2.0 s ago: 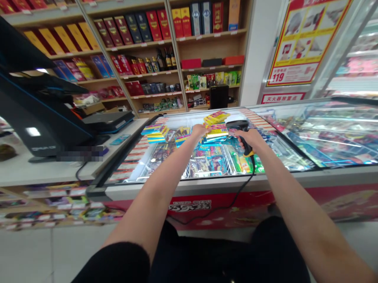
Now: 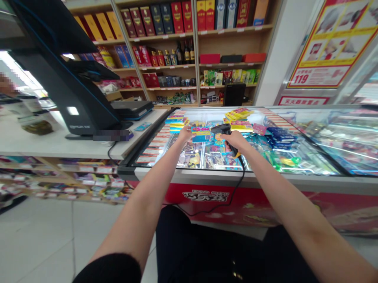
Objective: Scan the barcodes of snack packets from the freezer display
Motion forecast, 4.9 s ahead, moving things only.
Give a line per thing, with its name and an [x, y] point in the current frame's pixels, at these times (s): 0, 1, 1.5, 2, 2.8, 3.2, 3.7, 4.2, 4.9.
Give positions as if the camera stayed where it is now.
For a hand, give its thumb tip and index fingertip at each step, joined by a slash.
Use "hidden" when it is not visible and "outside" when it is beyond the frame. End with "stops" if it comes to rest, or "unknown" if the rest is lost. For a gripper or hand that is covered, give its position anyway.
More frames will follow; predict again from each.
black and yellow barcode scanner: [227, 134] [232, 133] [258, 125] [271, 128] [218, 129] [213, 129] [225, 131] [232, 132] [238, 135]
blue and pink snack packet: [201, 132] [204, 129] [224, 118] [238, 126] [244, 125] stops
left hand: [199, 134]/[194, 128] [201, 130]/[196, 123] [224, 116]/[216, 113] [235, 123]/[229, 118] [169, 112]/[174, 118] [179, 120]/[181, 122] unknown
right hand: [220, 137]/[225, 140] [226, 137]/[231, 141] [249, 127]/[254, 130] [260, 128]/[267, 134] [211, 128]/[214, 131] [207, 128]/[208, 130] [219, 130]/[221, 132] [225, 131]/[229, 136] [230, 139]/[237, 143]

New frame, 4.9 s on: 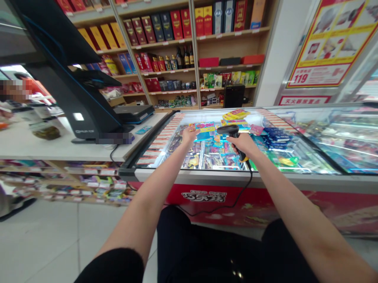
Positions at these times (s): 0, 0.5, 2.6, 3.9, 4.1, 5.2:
black and yellow barcode scanner: [233, 136] [232, 135] [223, 130] [220, 130] [223, 129] [268, 125]
yellow and pink snack packet: hidden hidden [197, 127] [195, 124] [197, 123] [241, 118]
left hand: [200, 130]/[197, 130] [200, 129]/[196, 129] [196, 127]/[191, 128] [193, 128]/[190, 125] [195, 127]/[192, 124] [233, 120]/[228, 120]
right hand: [226, 140]/[232, 144] [227, 140]/[231, 145] [217, 134]/[222, 136] [214, 134]/[219, 137] [217, 133]/[221, 137] [259, 125]/[264, 129]

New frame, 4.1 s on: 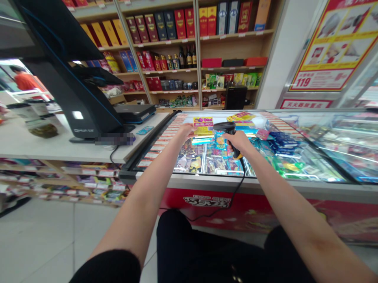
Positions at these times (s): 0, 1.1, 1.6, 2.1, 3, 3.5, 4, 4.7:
black and yellow barcode scanner: [229, 133] [277, 130] [257, 130] [224, 137] [223, 138] [225, 138] [251, 143] [270, 146]
yellow and pink snack packet: [203, 126] [248, 121] [245, 124] stops
yellow and pink snack packet: hidden [213, 129] [213, 129] [201, 132] [197, 131] [199, 131] [227, 146] [249, 154]
left hand: [200, 129]/[196, 126] [239, 123]/[233, 123] unknown
right hand: [223, 136]/[228, 140] [267, 129]/[272, 134] [248, 130]/[253, 134] [218, 140]/[222, 143] [216, 141]/[221, 145] [219, 141]/[224, 145] [243, 145]/[248, 150] [260, 148]/[265, 152]

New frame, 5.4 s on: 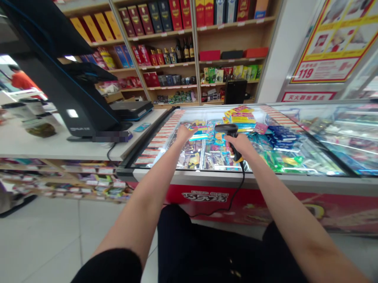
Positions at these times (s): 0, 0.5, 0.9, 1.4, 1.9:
black and yellow barcode scanner: [231, 135] [221, 137] [220, 136] [222, 137] [230, 139]
right hand: [224, 138]/[228, 143] [214, 141]/[220, 144] [213, 139]/[218, 144] [215, 141]/[221, 145] [225, 143]/[229, 148]

